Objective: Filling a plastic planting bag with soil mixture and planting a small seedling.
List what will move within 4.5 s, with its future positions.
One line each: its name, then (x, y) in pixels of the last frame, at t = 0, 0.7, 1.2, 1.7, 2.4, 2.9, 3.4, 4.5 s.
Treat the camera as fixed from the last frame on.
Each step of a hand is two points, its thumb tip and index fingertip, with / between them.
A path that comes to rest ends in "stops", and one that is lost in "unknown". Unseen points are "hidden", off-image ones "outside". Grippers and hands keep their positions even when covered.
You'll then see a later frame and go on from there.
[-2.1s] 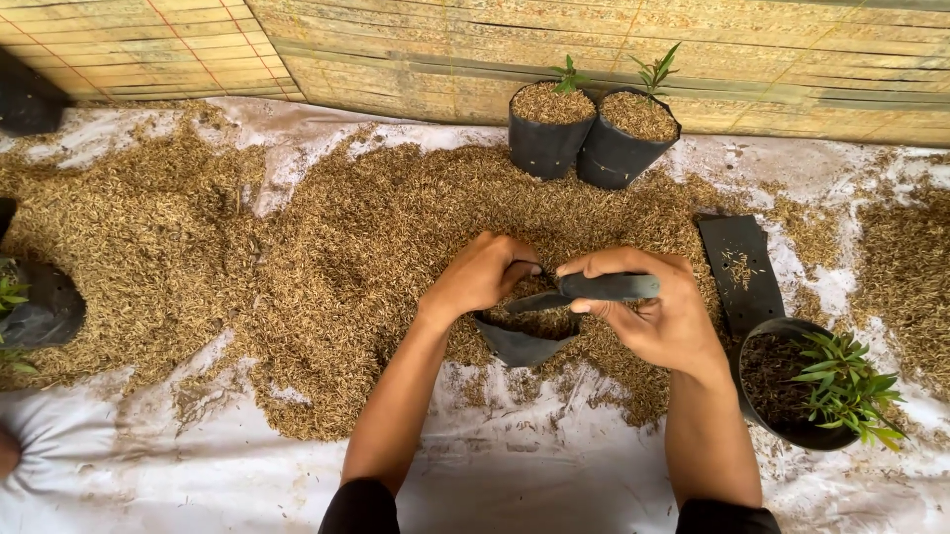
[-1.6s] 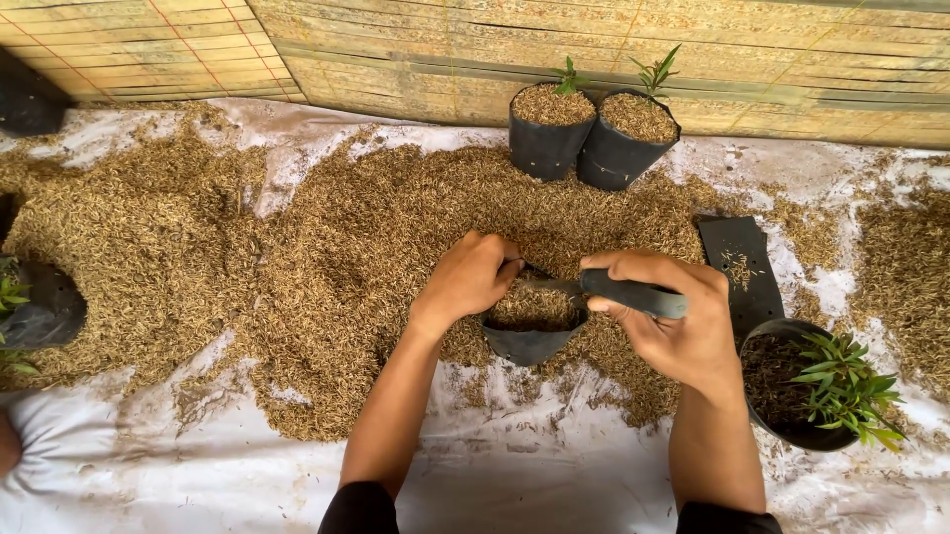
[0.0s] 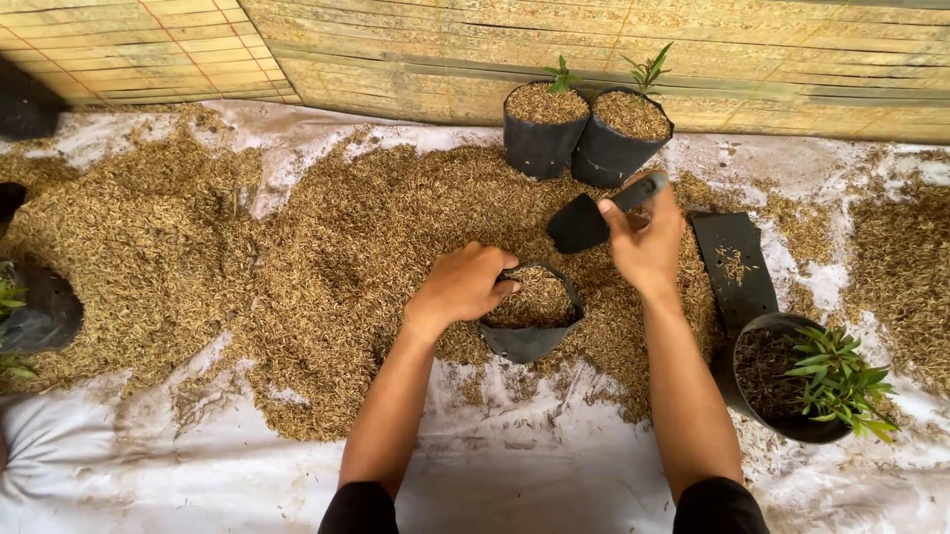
black hand trowel: (606, 212) (570, 227) (591, 220) (608, 226) (577, 266) (578, 292) (584, 289) (624, 247)
left hand: (504, 282)/(510, 268) (507, 287)/(514, 270) (487, 258)/(499, 262) (493, 264)/(508, 268) (502, 267)/(516, 266) stops
right hand: (607, 202)/(625, 187) (580, 218)/(586, 216) (624, 201)/(626, 200) (632, 208)/(643, 194) (578, 267)/(579, 246) (581, 290)/(576, 273) (582, 291)/(571, 273) (621, 247)/(643, 226)

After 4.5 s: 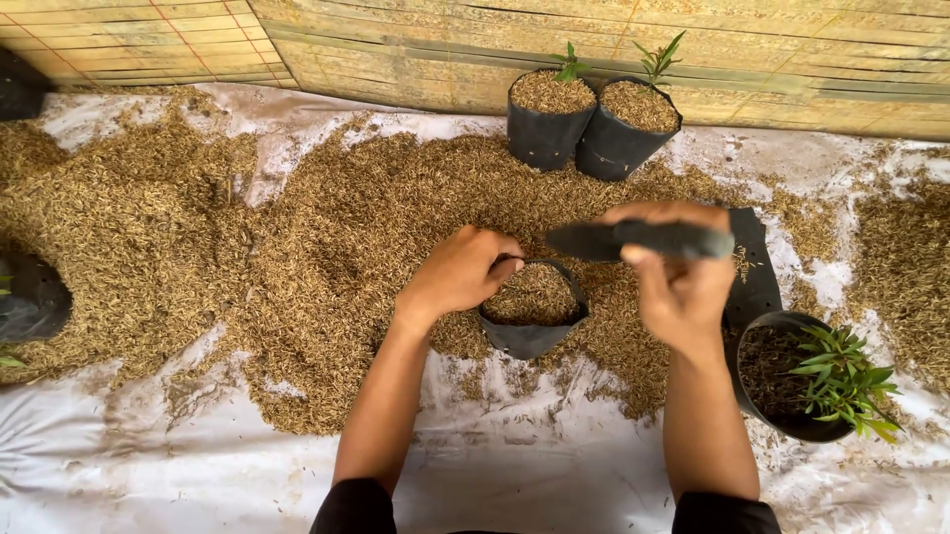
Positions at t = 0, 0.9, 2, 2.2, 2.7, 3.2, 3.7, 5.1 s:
black hand trowel: (631, 240) (620, 231) (584, 231) (597, 246) (600, 251) (592, 249) (570, 265) (558, 267)
left hand: (504, 263)/(519, 253) (512, 265)/(501, 278) (479, 240)/(475, 257) (478, 243)/(484, 249) (511, 245)/(498, 273) (525, 209)/(564, 238) stops
right hand: (628, 241)/(651, 219) (630, 236)/(647, 228) (591, 233)/(601, 236) (604, 248)/(623, 248) (618, 249)/(635, 226) (602, 245)/(605, 221) (558, 275)/(555, 251) (543, 268)/(546, 246)

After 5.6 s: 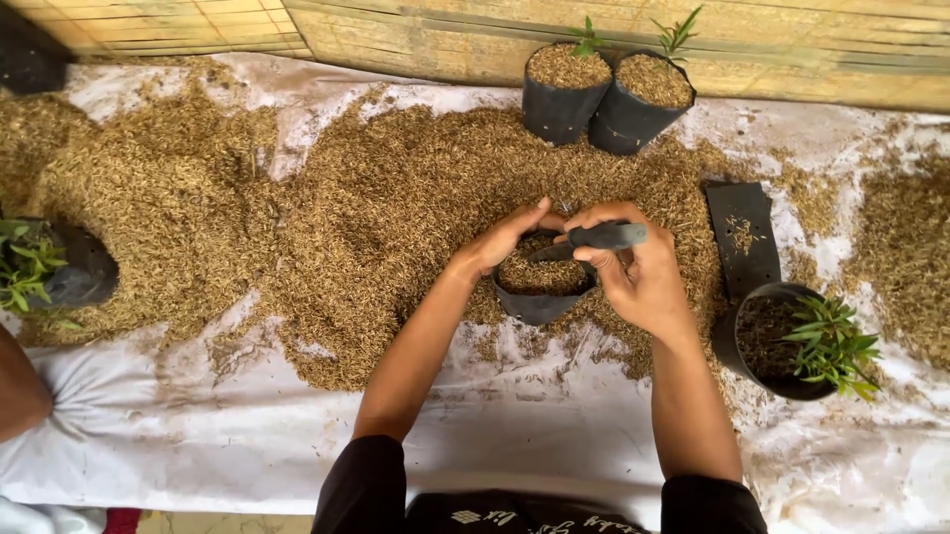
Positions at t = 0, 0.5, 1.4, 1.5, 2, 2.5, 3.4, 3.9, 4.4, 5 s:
black hand trowel: (585, 242) (608, 229) (583, 245) (580, 246) (591, 256) (589, 260) (587, 261) (575, 266) stops
left hand: (551, 198)/(584, 221) (521, 204)/(589, 233) (523, 222)/(582, 236) (519, 220)/(586, 237) (519, 225)/(588, 240) (521, 227)/(589, 242) (521, 224)/(588, 238) (521, 226)/(584, 243) (519, 218)/(588, 235) (524, 226)/(580, 244)
right hand: (574, 240)/(579, 221) (600, 234)/(602, 215) (580, 263)/(581, 245) (575, 261)/(576, 246) (587, 272)/(583, 255) (585, 275)/(578, 259) (578, 271)/(580, 254) (567, 278)/(567, 259) stops

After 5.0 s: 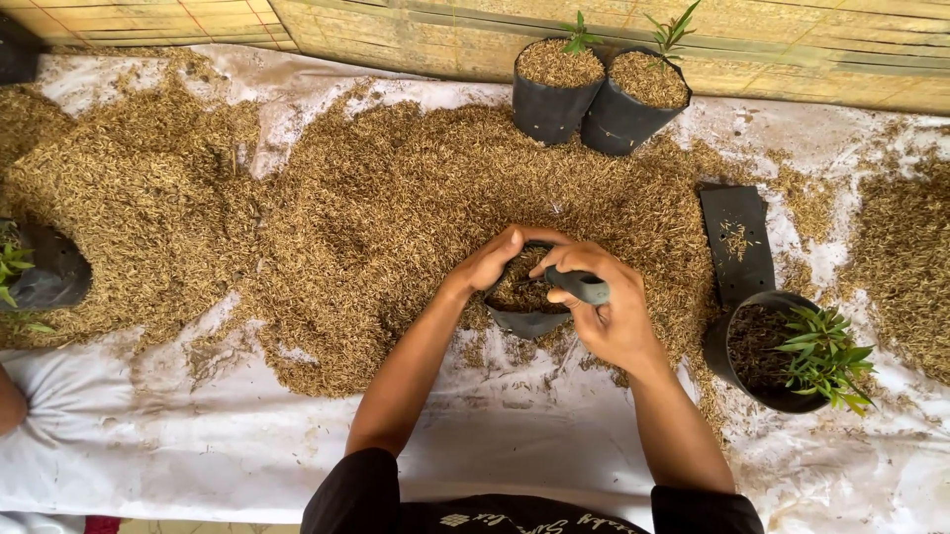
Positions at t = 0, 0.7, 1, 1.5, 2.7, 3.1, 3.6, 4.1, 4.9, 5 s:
black hand trowel: (566, 282) (594, 279) (656, 218) (603, 254) (603, 258) (603, 258) (603, 258) (600, 257) (681, 239) (696, 271)
small green seedling: hidden hidden hidden hidden hidden (682, 299) (583, 244) (549, 241) (539, 249) (538, 248)
left hand: (516, 232)/(574, 248) (517, 228)/(578, 249) (525, 225)/(578, 250) (526, 227)/(582, 254) (523, 236)/(576, 255) (567, 254)/(582, 238) (569, 258)/(576, 253) (539, 250)/(548, 248) (524, 263)/(529, 263) (520, 264)/(525, 263)
right hand: (555, 288)/(557, 269) (579, 284)/(576, 262) (639, 219)/(685, 211) (606, 286)/(619, 263) (779, 382)/(793, 369) (654, 312)/(649, 307) (575, 266)/(572, 256) (626, 292)/(640, 266) (684, 231)/(680, 234) (704, 258)/(695, 263)

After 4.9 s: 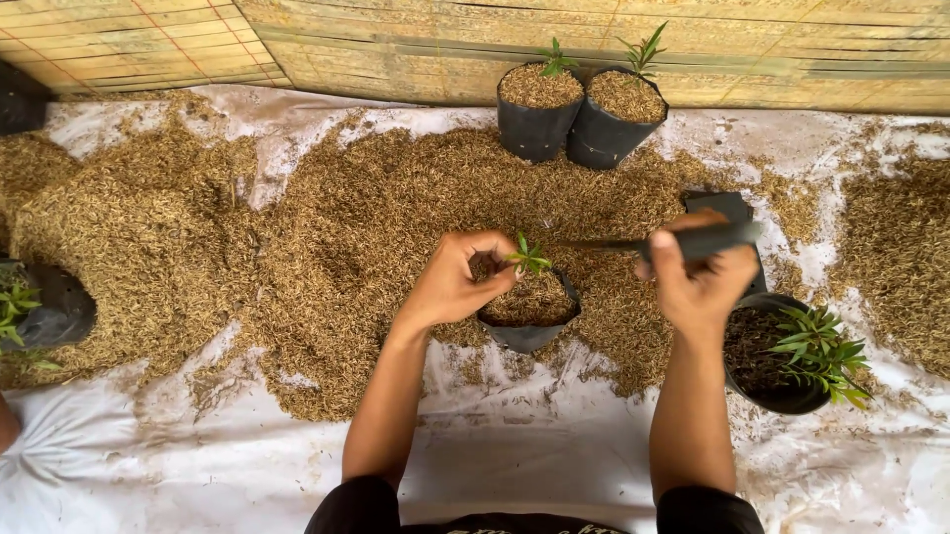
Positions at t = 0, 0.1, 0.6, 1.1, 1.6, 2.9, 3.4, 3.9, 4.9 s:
black hand trowel: (656, 242) (671, 272) (603, 291) (601, 292) (619, 278) (616, 294) (639, 297) (619, 275) (593, 309)
small green seedling: (525, 260) (525, 259) (512, 254) (510, 253) (524, 279) (530, 288) (531, 288) stops
left hand: (513, 274)/(517, 273) (509, 275)/(514, 274) (503, 273)/(507, 268) (498, 271)/(502, 266) (511, 293)/(515, 285) stops
right hand: (662, 235)/(658, 239) (682, 260)/(674, 265) (596, 279)/(607, 288) (594, 276)/(605, 289) (620, 258)/(620, 276) (619, 272)/(623, 285) (642, 282)/(644, 292) (622, 258)/(621, 271) (601, 288)/(596, 302)

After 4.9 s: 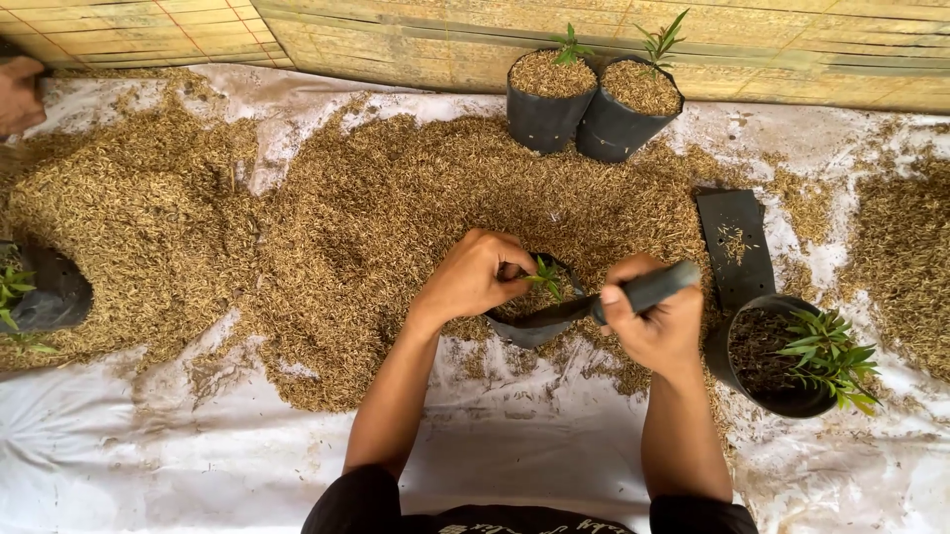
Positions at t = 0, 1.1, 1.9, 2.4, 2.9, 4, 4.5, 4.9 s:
black hand trowel: (603, 304) (647, 292) (626, 298) (608, 301) (600, 304) (633, 215) (642, 243) (663, 205)
left hand: (522, 283)/(537, 273) (517, 295)/(526, 278) (529, 298)/(537, 288) (525, 299)/(530, 292) stops
right hand: (609, 283)/(604, 297) (643, 278)/(648, 298) (607, 288)/(627, 300) (591, 274)/(620, 311) (587, 273)/(613, 315) (634, 197)/(641, 205) (658, 261)/(660, 248) (678, 219)/(683, 207)

